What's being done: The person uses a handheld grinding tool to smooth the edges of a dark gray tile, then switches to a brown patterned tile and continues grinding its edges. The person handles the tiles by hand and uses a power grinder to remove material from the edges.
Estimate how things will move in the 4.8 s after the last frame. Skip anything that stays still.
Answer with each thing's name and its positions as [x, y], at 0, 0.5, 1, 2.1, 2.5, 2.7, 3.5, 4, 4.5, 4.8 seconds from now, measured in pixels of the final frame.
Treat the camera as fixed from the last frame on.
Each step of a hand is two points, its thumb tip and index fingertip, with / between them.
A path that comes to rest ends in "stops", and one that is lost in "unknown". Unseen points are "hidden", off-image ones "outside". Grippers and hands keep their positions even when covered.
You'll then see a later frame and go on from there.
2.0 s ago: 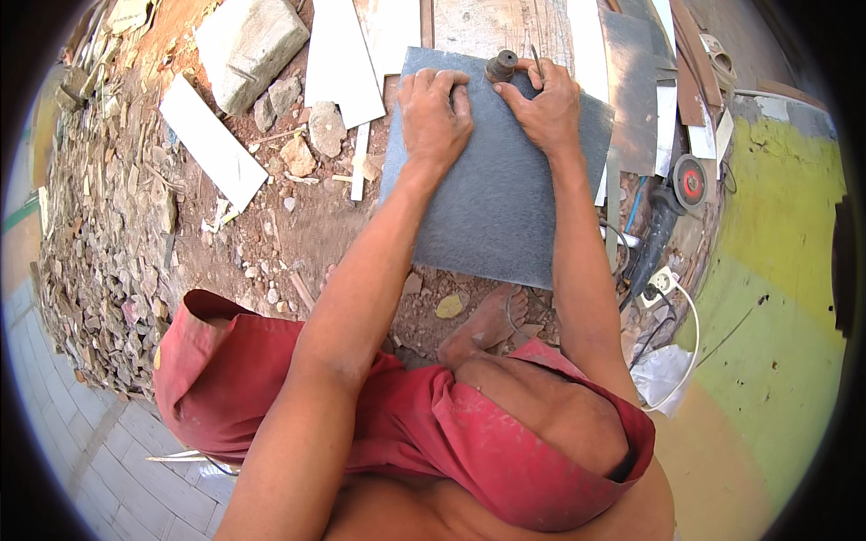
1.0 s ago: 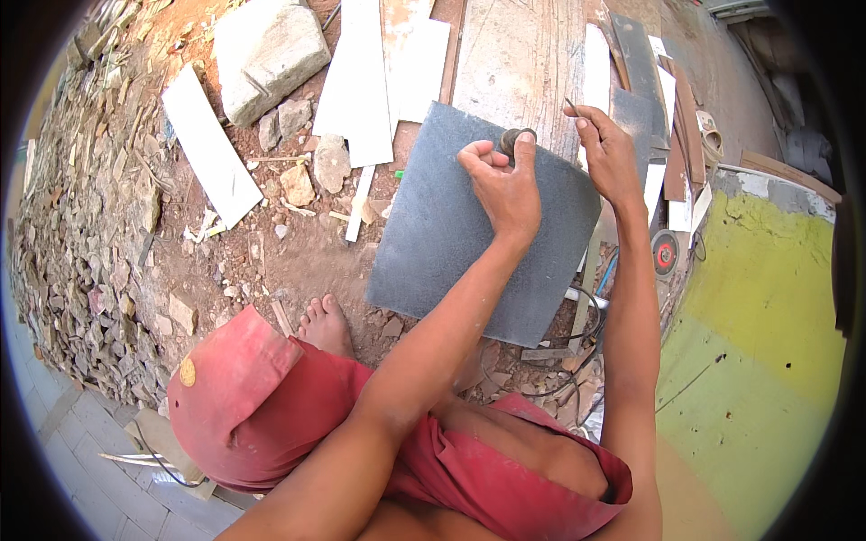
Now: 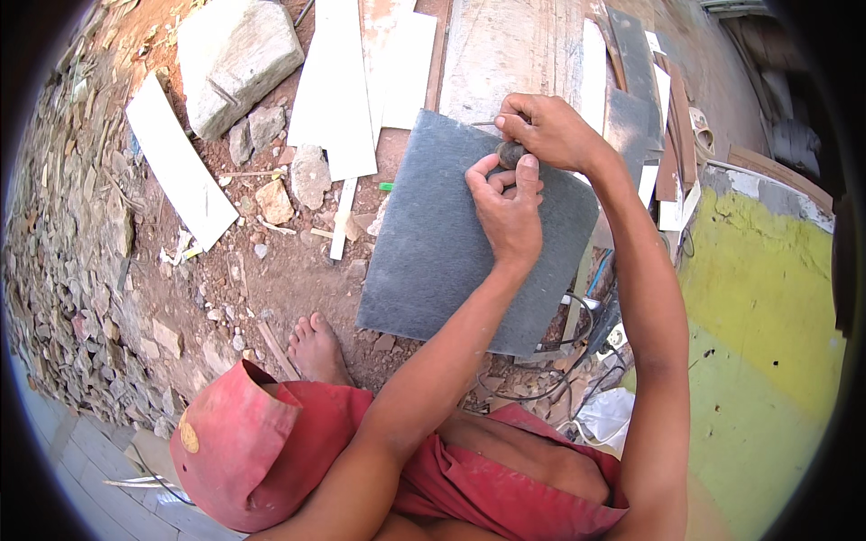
thin metal scribing nail: [484, 123] [484, 119] [481, 120] [496, 128] [502, 131] [498, 148] [503, 132] [513, 119] [518, 125] [525, 135]
right hand: [500, 119]/[513, 130] [500, 116]/[510, 127] [496, 118]/[505, 127] [502, 134]/[507, 130] [515, 126]/[524, 121] [504, 133]/[511, 130] [512, 128]/[522, 122] [510, 129]/[524, 129] [523, 125]/[535, 129] [524, 130]/[531, 135]

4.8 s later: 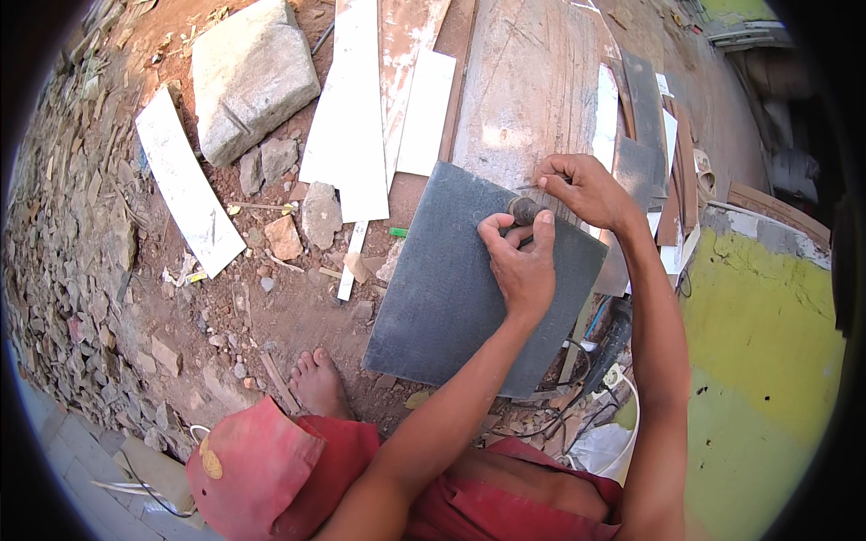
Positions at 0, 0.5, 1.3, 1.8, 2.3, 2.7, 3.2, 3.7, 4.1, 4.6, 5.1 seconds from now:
dark gray square tile with brown patterned back: [480, 281] [477, 283] [479, 283] [480, 284] [478, 283] [478, 284] [475, 280] [475, 280] [465, 273] [477, 273] [603, 348]
short metal pipe fitting: [525, 211] [525, 219] [528, 222] [528, 220] [526, 219] [526, 217] [576, 270] [571, 273] [569, 329] hidden hidden
thin metal scribing nail: [536, 187] [525, 185] [533, 182] [534, 177] [538, 182] [536, 179] [614, 235] [608, 279] [583, 319] [596, 295] hidden
left hand: [542, 215]/[511, 220] [542, 222]/[509, 221] [544, 224]/[509, 218] [540, 224]/[507, 217] [540, 219]/[509, 214] [541, 219]/[508, 213] [582, 286]/[574, 244] [497, 263]/[512, 221] [395, 187]/[395, 186] [417, 190]/[421, 201] [576, 422]/[557, 325]
right hand: [536, 182]/[541, 186] [522, 195]/[530, 192] [522, 192]/[532, 194] [524, 188]/[539, 190] [526, 190]/[539, 192] [527, 186]/[542, 188] [595, 249]/[584, 247] [569, 292]/[578, 271] [565, 332]/[581, 331] [564, 302]/[575, 310] [672, 422]/[665, 431]

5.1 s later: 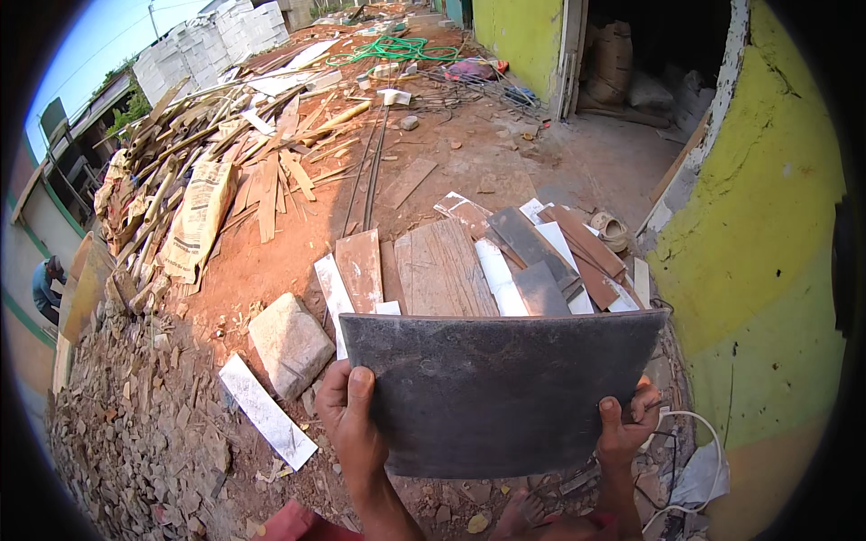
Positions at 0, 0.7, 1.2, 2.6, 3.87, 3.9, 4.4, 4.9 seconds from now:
dark gray square tile with brown patterned back: [495, 392] [485, 373] [493, 351] [476, 350] [476, 360] stops
corded angle grinder: [612, 382] [612, 382] [612, 382] [612, 382] [619, 386] [621, 384] [615, 391] [588, 387]
left hand: [362, 368]/[377, 365] [377, 347]/[389, 343] [385, 346]/[396, 338] [409, 376]/[392, 350] [395, 378]/[394, 379] [397, 375]/[397, 374] [586, 440]/[585, 430] [585, 455]/[588, 424]
right hand: [605, 400]/[629, 411] [591, 348]/[612, 364] [598, 332]/[609, 339] [547, 330]/[559, 330] [603, 407]/[619, 396] [609, 405]/[625, 395] [605, 398]/[600, 400] [617, 387]/[576, 381]

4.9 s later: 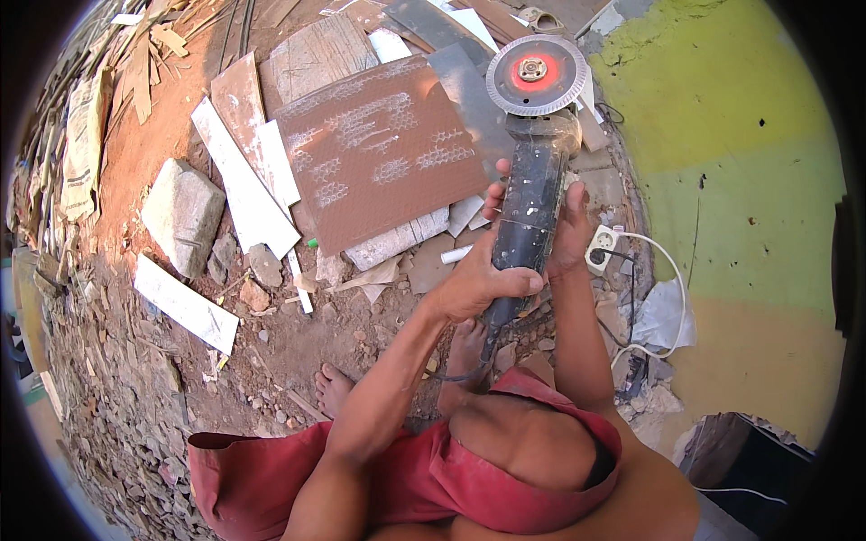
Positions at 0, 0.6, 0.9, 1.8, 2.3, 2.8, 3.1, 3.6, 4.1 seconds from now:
dark gray square tile with brown patterned back: [379, 151] [379, 151] [379, 151] [372, 140] [348, 126] [407, 79] [412, 78] [334, 161] [287, 146]
corded angle grinder: [533, 183] [565, 198] [583, 199] [571, 209] [557, 212] [566, 218] [568, 224] [485, 238] [439, 261]
left hand: [543, 278]/[539, 233] [538, 292]/[534, 254] [548, 290]/[543, 250] [328, 154]/[343, 161] [283, 28]/[290, 24] [488, 36]/[448, 12] [495, 41]/[457, 9] [298, 81]/[291, 49] [241, 118]/[218, 63]
right hand: [576, 183]/[516, 173] [594, 180]/[562, 167] [614, 182]/[581, 157] [566, 198]/[552, 195] [552, 211]/[550, 196] [569, 214]/[554, 207] [569, 223]/[555, 218] [484, 268]/[488, 237] [439, 298]/[446, 243]

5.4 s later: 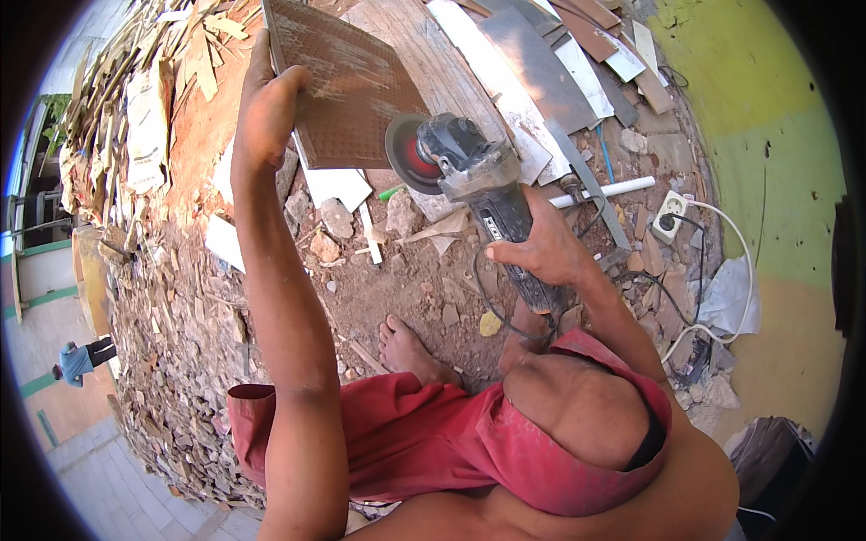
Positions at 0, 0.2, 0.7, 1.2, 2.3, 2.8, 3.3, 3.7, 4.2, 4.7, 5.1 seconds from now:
dark gray square tile with brown patterned back: [348, 92] [346, 90] [344, 92] [341, 95] [409, 67] [410, 100] [339, 106] stops
corded angle grinder: [494, 203] [495, 202] [490, 204] [491, 206] [553, 196] [548, 199] [489, 210] [482, 207] stops
left hand: [301, 76]/[288, 26] [302, 74]/[286, 25] [306, 78]/[279, 33] [299, 82]/[273, 36] [402, 12]/outside [363, 24]/[329, 1] [288, 94]/[289, 52] stops
right hand: [490, 250]/[500, 197] [489, 251]/[499, 196] [487, 253]/[497, 199] [483, 250]/[492, 198] [540, 222]/[544, 195] [536, 228]/[540, 203] [481, 253]/[490, 207] [474, 247]/[487, 202] stops

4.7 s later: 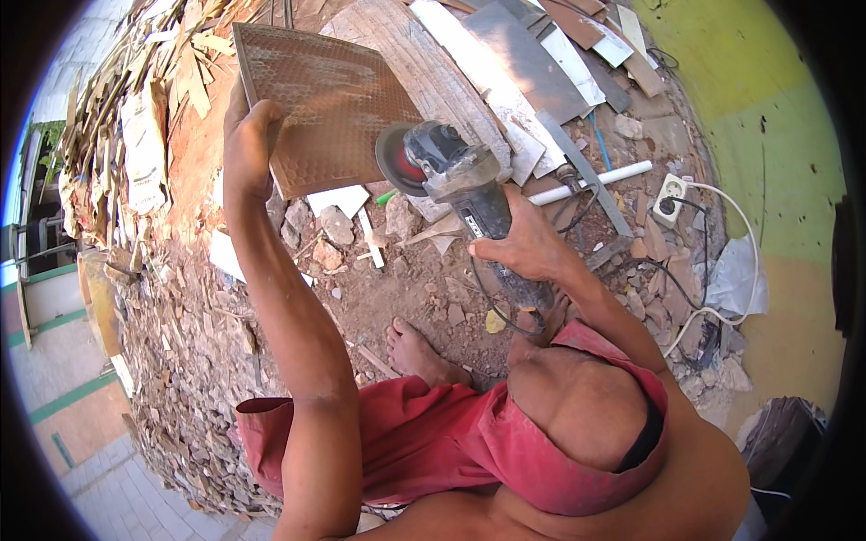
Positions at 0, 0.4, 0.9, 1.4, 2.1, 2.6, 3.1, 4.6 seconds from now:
corded angle grinder: [479, 204] [477, 204] [471, 200] [467, 194] stops

